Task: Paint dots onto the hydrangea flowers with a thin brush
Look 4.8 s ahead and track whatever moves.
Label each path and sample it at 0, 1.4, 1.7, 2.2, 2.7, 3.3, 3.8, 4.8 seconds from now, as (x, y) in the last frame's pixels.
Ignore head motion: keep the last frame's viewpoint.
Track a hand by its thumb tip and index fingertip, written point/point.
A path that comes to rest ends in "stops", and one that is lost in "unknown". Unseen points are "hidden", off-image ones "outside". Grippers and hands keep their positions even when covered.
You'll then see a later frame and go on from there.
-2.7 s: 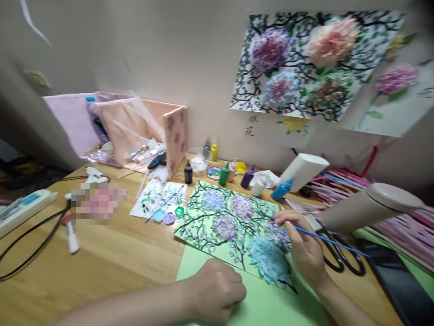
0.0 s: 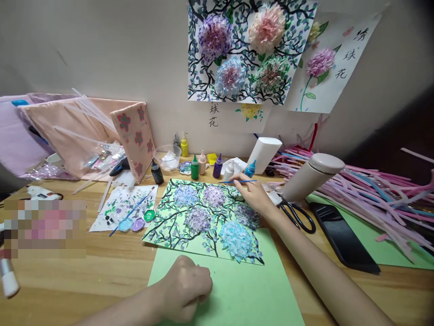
thin blue paintbrush: (239, 182) (227, 177) (228, 176) (228, 176) (229, 176) (227, 176) (207, 203) (125, 229)
left hand: (197, 295)/(201, 303) (203, 275)/(195, 296) (202, 275)/(195, 298) (204, 276)/(196, 296) (202, 274)/(197, 297) (208, 277)/(194, 297) (208, 296)/(209, 300) (214, 304)/(208, 303)
right hand: (235, 182)/(228, 181) (222, 176)/(218, 179) (223, 175)/(220, 179) (224, 175)/(221, 180) (224, 175)/(222, 180) (223, 175)/(221, 182) (202, 202)/(195, 202) (123, 232)/(117, 237)

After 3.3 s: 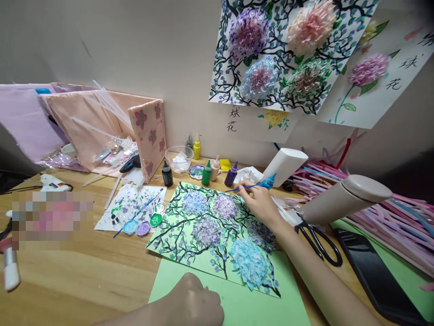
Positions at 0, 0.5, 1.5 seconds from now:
thin blue paintbrush: (244, 187) (226, 219) (131, 235)
left hand: (217, 304)/(200, 325) (215, 325)/outside outside
right hand: (240, 186)/(236, 193) (219, 218)/(210, 216) (130, 239)/(123, 243)

